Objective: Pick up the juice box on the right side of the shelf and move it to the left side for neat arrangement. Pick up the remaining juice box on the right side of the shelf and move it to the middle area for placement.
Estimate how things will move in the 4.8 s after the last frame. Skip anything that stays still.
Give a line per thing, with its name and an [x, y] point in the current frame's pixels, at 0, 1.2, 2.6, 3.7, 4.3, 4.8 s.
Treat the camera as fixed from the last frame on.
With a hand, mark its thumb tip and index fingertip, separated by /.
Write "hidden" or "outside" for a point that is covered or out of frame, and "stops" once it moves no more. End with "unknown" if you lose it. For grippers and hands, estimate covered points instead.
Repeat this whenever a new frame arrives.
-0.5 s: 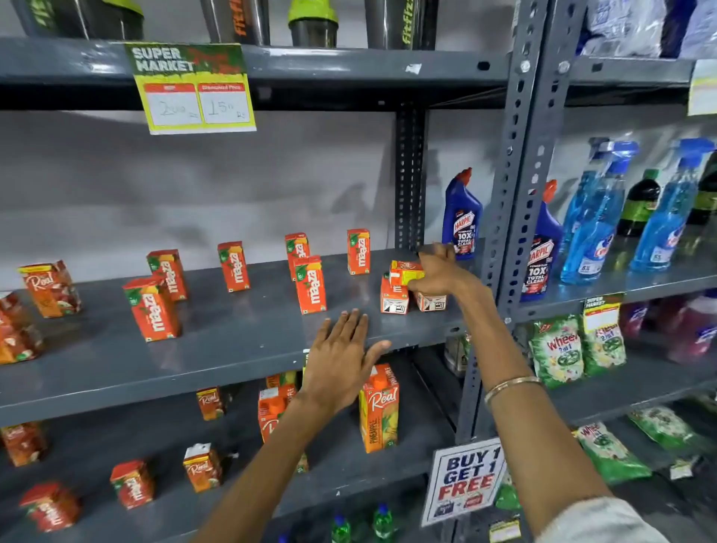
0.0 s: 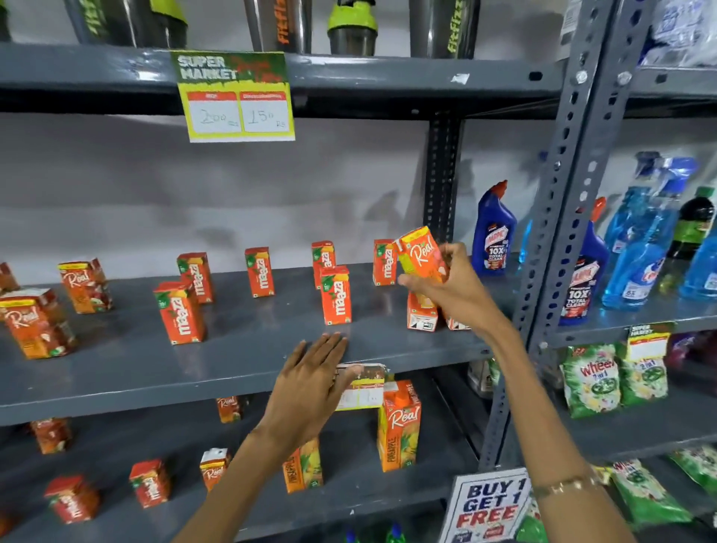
small orange Real juice box: [421, 255] outside outside stops
small red-orange Maaza juice box: [421, 313] hidden [404, 309] [384, 314] [260, 303] [253, 306]
left hand: [355, 368]/[344, 337] outside [299, 391]/[286, 359] [260, 399]/[248, 354] [239, 410]/[222, 361] [244, 408]/[226, 366]
right hand: [400, 280]/[429, 256] outside [377, 321]/[390, 332] [359, 344]/[389, 337] [231, 335]/[283, 299] [294, 337]/[317, 311]

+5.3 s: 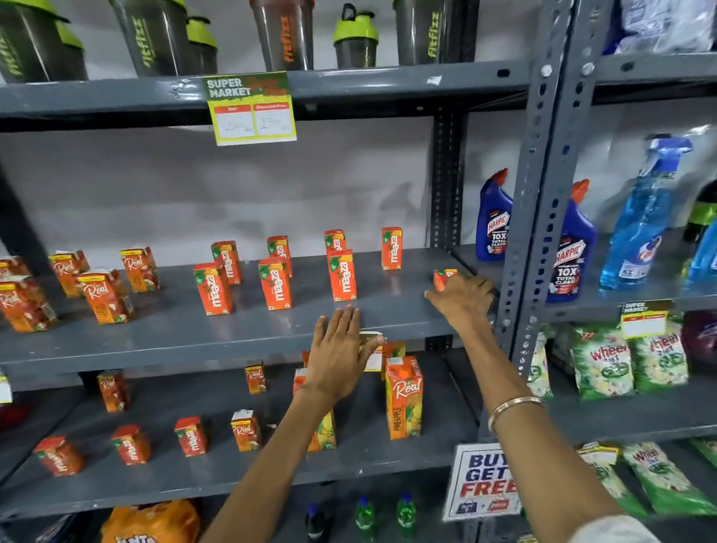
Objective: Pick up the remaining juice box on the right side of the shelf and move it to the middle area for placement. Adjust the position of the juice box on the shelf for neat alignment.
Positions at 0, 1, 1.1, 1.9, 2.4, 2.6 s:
small red-orange Maaza juice box: [445, 279] [395, 271] [395, 271] [406, 264] stops
left hand: [378, 337]/[355, 308] [380, 340]/[358, 309] [398, 327]/[382, 296] [386, 251]/[415, 263] stops
right hand: [430, 293]/[458, 290] [380, 292]/[415, 276] [392, 294]/[417, 277] [401, 282]/[397, 267] [402, 284]/[400, 270] [403, 286]/[401, 272]

